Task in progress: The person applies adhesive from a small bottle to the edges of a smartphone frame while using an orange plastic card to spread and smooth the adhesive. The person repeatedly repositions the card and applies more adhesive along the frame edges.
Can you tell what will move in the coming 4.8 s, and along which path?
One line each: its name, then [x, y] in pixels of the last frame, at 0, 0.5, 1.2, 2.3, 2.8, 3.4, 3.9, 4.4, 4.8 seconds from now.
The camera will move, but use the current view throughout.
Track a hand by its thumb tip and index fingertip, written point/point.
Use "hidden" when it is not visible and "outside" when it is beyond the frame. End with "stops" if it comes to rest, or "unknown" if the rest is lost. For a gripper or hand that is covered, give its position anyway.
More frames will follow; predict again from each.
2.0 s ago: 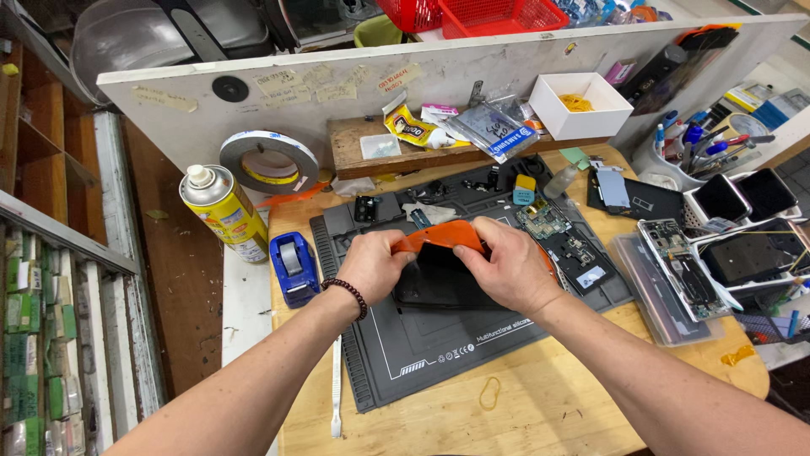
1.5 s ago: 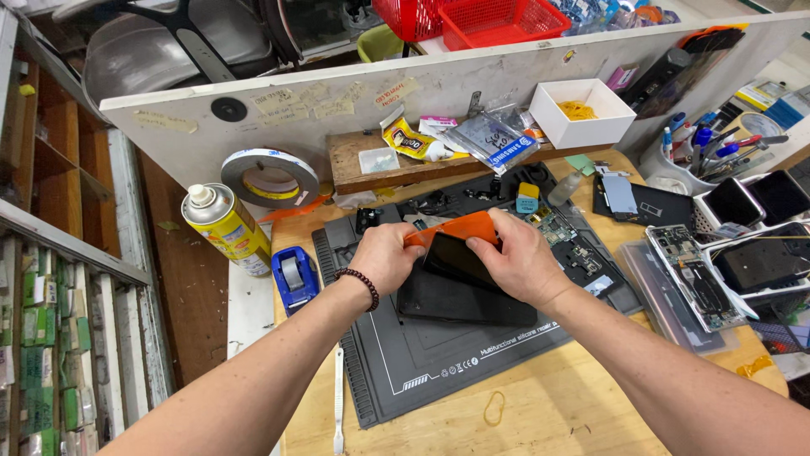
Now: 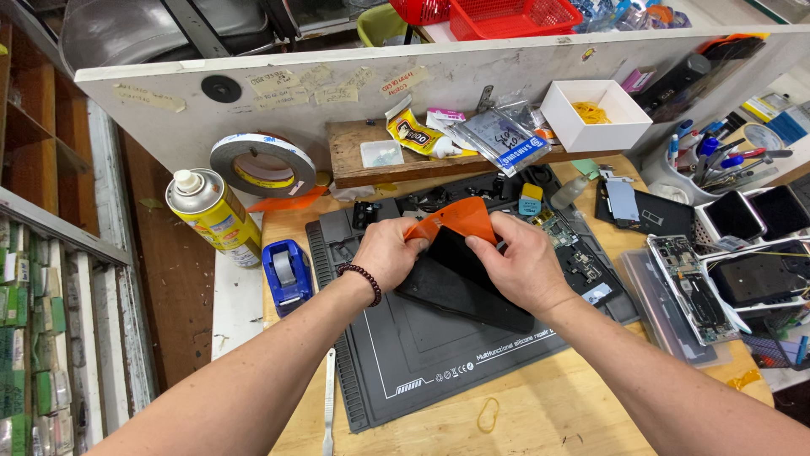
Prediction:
orange plastic card: [456, 219] [453, 221] [445, 222] [447, 214] [443, 213] [523, 213] [522, 271] stops
smartphone frame with black screen: [458, 258] [454, 257] [452, 257] [456, 255] [463, 255] [475, 252] [471, 270] [474, 274] [476, 275]
left hand: [423, 243]/[425, 240] [421, 244]/[421, 240] [417, 246]/[415, 244] [422, 246]/[420, 244] [426, 249]/[407, 223] [478, 315]/[444, 232] [474, 314]/[454, 252] [478, 318]/[458, 258] [478, 319]/[460, 258]
right hand: [472, 242]/[485, 238] [467, 245]/[476, 236] [461, 242]/[479, 242] [464, 235]/[486, 236] [469, 235]/[486, 237] [513, 263]/[510, 250] [514, 260]/[514, 256] [503, 260]/[507, 263] [500, 256]/[507, 265]

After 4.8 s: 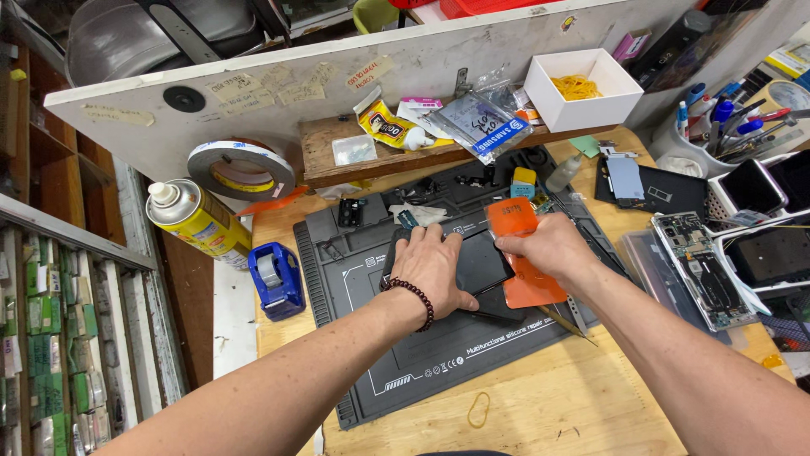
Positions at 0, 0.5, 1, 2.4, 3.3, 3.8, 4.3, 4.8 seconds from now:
orange plastic card: [523, 253] [524, 247] [541, 188] [483, 151] [485, 153] [497, 155] [481, 151] [579, 155]
smartphone frame with black screen: [471, 266] [470, 265] [490, 230] [466, 219] [465, 220] [467, 219] [466, 221] [511, 217]
left hand: [474, 311]/[455, 249] [477, 312]/[454, 250] [496, 275]/[464, 206] [438, 174]/[444, 165] [437, 174]/[438, 168] [442, 170]/[441, 164] [438, 174]/[441, 159] [495, 217]/[497, 199]
right hand: [497, 244]/[506, 253] [496, 243]/[498, 237] [541, 222]/[537, 205] [520, 179]/[513, 164] [516, 188]/[511, 173] [516, 190]/[511, 178] [520, 186]/[518, 164] [579, 177]/[576, 163]

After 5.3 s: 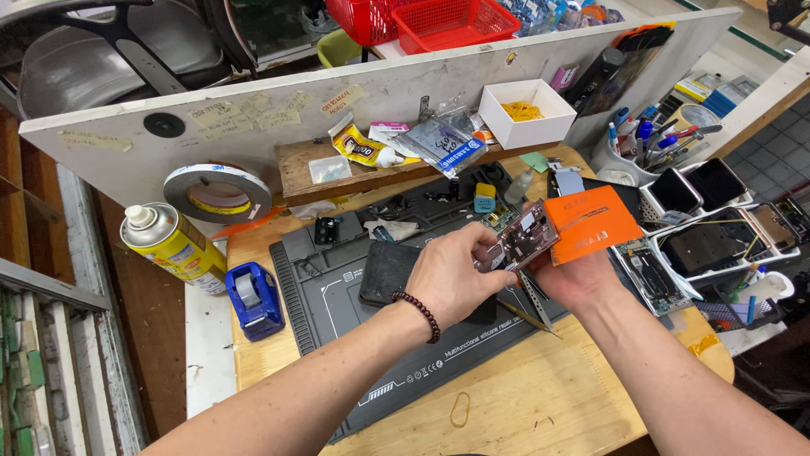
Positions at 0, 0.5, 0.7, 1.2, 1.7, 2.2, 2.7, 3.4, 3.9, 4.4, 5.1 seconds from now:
orange plastic card: [590, 223] [469, 167] [454, 164] [453, 160] [457, 165] [453, 169] [457, 167] [458, 170] [459, 173] [451, 174] [438, 176]
smartphone frame with black screen: [519, 241] [444, 234] [439, 232] stops
left hand: [513, 279]/[494, 245] [438, 192]/[432, 169] [411, 184]/[411, 162] [403, 181]/[407, 177] [407, 186]/[409, 176] [403, 186]/[407, 182] [407, 189]/[410, 179] [408, 188]/[409, 180] [410, 193]/[413, 184] [405, 201]/[408, 181] [402, 206]/[405, 193]
right hand: [557, 201]/[540, 206] [496, 192]/[494, 175] [483, 189]/[477, 176] [477, 191]/[471, 183] [477, 192]/[471, 185] [474, 195]/[468, 191] [475, 196]/[470, 190] [477, 202]/[469, 192] [484, 196]/[480, 185] [481, 195]/[478, 188] [476, 193]/[471, 181]

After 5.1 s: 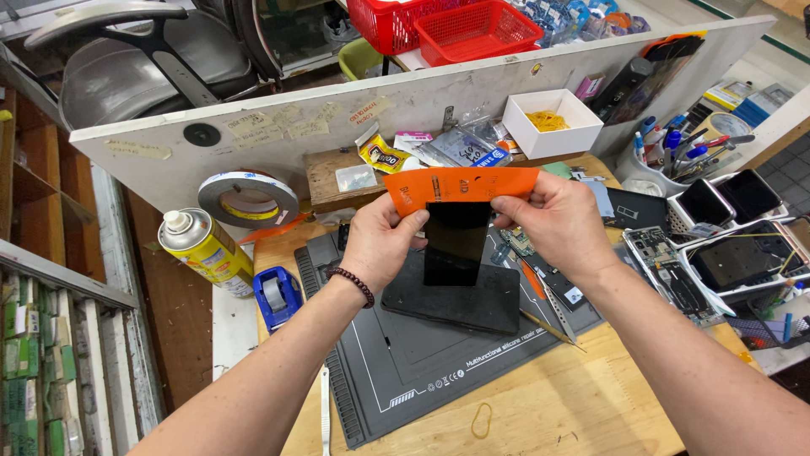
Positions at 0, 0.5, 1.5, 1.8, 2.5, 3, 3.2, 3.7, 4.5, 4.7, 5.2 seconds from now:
orange plastic card: [461, 185] [475, 190] [480, 188] [468, 189] [476, 205] [472, 199] [474, 192] [471, 193] [479, 197] [466, 199] [466, 199]
left hand: [424, 214]/[426, 201] [424, 208]/[425, 199] [426, 213]/[428, 199] [426, 220]/[422, 210] [444, 215]/[443, 210] [441, 211]/[439, 202] [436, 206]/[437, 193] [427, 219]/[427, 210] [426, 211]/[422, 203] [423, 216]/[417, 219] [422, 218]/[419, 213]
right hand: [499, 203]/[493, 190] [499, 214]/[496, 211] [501, 217]/[496, 213] [503, 212]/[497, 205] [487, 220]/[487, 209] [493, 218]/[493, 201] [499, 215]/[500, 198] [507, 210]/[503, 196] [502, 220]/[497, 215] [500, 217]/[496, 209] [502, 216]/[498, 208]

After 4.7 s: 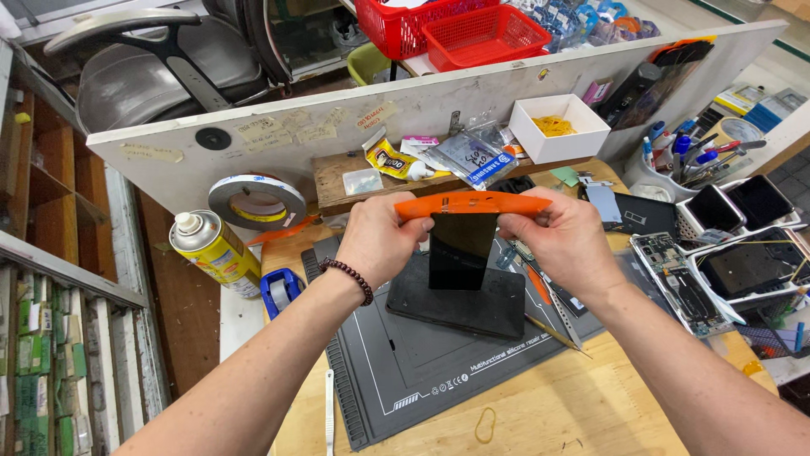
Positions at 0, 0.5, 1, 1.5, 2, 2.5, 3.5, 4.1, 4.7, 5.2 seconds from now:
orange plastic card: [472, 203] [473, 203] [488, 190] [504, 180] [509, 179] [510, 189] [502, 184] [504, 191] [490, 195] [488, 192]
smartphone frame with black screen: [461, 251] [462, 251] [463, 250] [475, 229] [485, 229] [478, 251] stops
left hand: [429, 220]/[424, 222] [429, 221]/[426, 217] [441, 209]/[435, 200] [500, 262]/[448, 196] [512, 258]/[472, 196] [471, 177]/[467, 182] [455, 187]/[454, 189] [450, 202]/[456, 196] [449, 210]/[456, 198] [452, 213]/[457, 207]
right hand: [507, 221]/[503, 213] [509, 221]/[504, 212] [509, 223]/[506, 216] [517, 216]/[516, 206] [524, 216]/[529, 195] [526, 229]/[534, 221] [528, 222]/[526, 205] [519, 225]/[517, 208] [512, 227]/[514, 213] [507, 223]/[510, 200]

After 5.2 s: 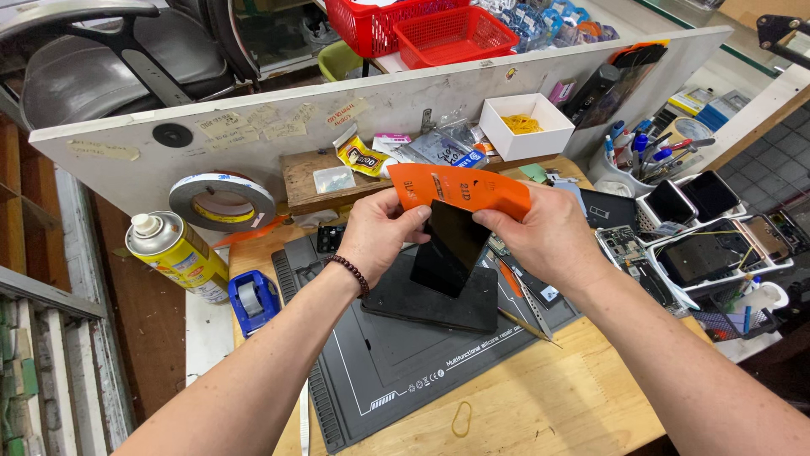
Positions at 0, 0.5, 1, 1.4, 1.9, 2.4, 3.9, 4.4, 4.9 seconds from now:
orange plastic card: [459, 189] [443, 189] [487, 168] [478, 245] [515, 274] [461, 191] [428, 194] [415, 186] [430, 187]
smartphone frame with black screen: [449, 250] [448, 250] [459, 236] [447, 249] [464, 257] [450, 239] [423, 247] stops
left hand: [425, 211]/[430, 204] [423, 223]/[426, 218] [441, 226]/[431, 207] [433, 254]/[429, 247] [438, 273]/[437, 268] [438, 241]/[435, 217] [390, 218]/[390, 216] [388, 224]/[387, 225] [389, 223]/[383, 231]
right hand: [479, 219]/[481, 196] [468, 213]/[470, 196] [497, 197]/[497, 195] [503, 253]/[502, 231] [514, 253]/[505, 226] [489, 208]/[483, 194] [460, 205]/[463, 206] [450, 200]/[448, 183] [465, 201]/[455, 189]

